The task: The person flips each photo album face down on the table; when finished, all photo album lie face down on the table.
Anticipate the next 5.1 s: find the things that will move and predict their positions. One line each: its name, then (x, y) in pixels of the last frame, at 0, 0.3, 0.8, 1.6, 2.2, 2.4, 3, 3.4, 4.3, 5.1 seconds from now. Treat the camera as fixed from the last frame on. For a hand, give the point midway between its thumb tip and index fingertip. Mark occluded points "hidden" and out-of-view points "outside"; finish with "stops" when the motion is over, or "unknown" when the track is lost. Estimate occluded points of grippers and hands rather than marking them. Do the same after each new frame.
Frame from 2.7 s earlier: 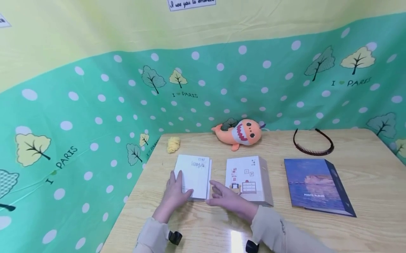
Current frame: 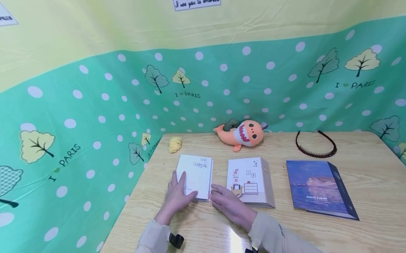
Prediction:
right hand: (208, 192) (208, 191) (210, 190) (211, 188) (211, 188) (210, 187) (209, 187) (209, 186) (209, 184) (210, 181)

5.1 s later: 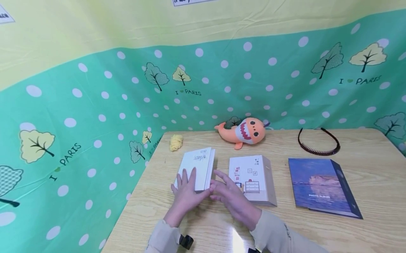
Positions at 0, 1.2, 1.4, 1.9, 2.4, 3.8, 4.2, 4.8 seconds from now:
right hand: (211, 180) (212, 176) (212, 175) (212, 175) (210, 179) (206, 192) stops

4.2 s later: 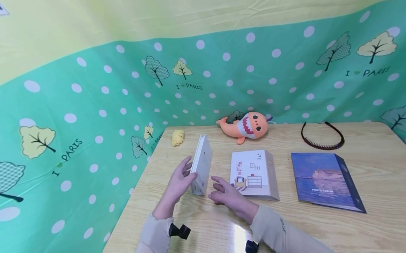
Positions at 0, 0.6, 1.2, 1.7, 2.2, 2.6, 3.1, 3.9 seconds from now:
left hand: (191, 166) (187, 164) (183, 165) (178, 168) (182, 170) (189, 176) (192, 177) (190, 174)
right hand: (208, 187) (210, 186) (212, 183) (214, 182) (213, 182) (210, 183) (209, 187) (219, 183)

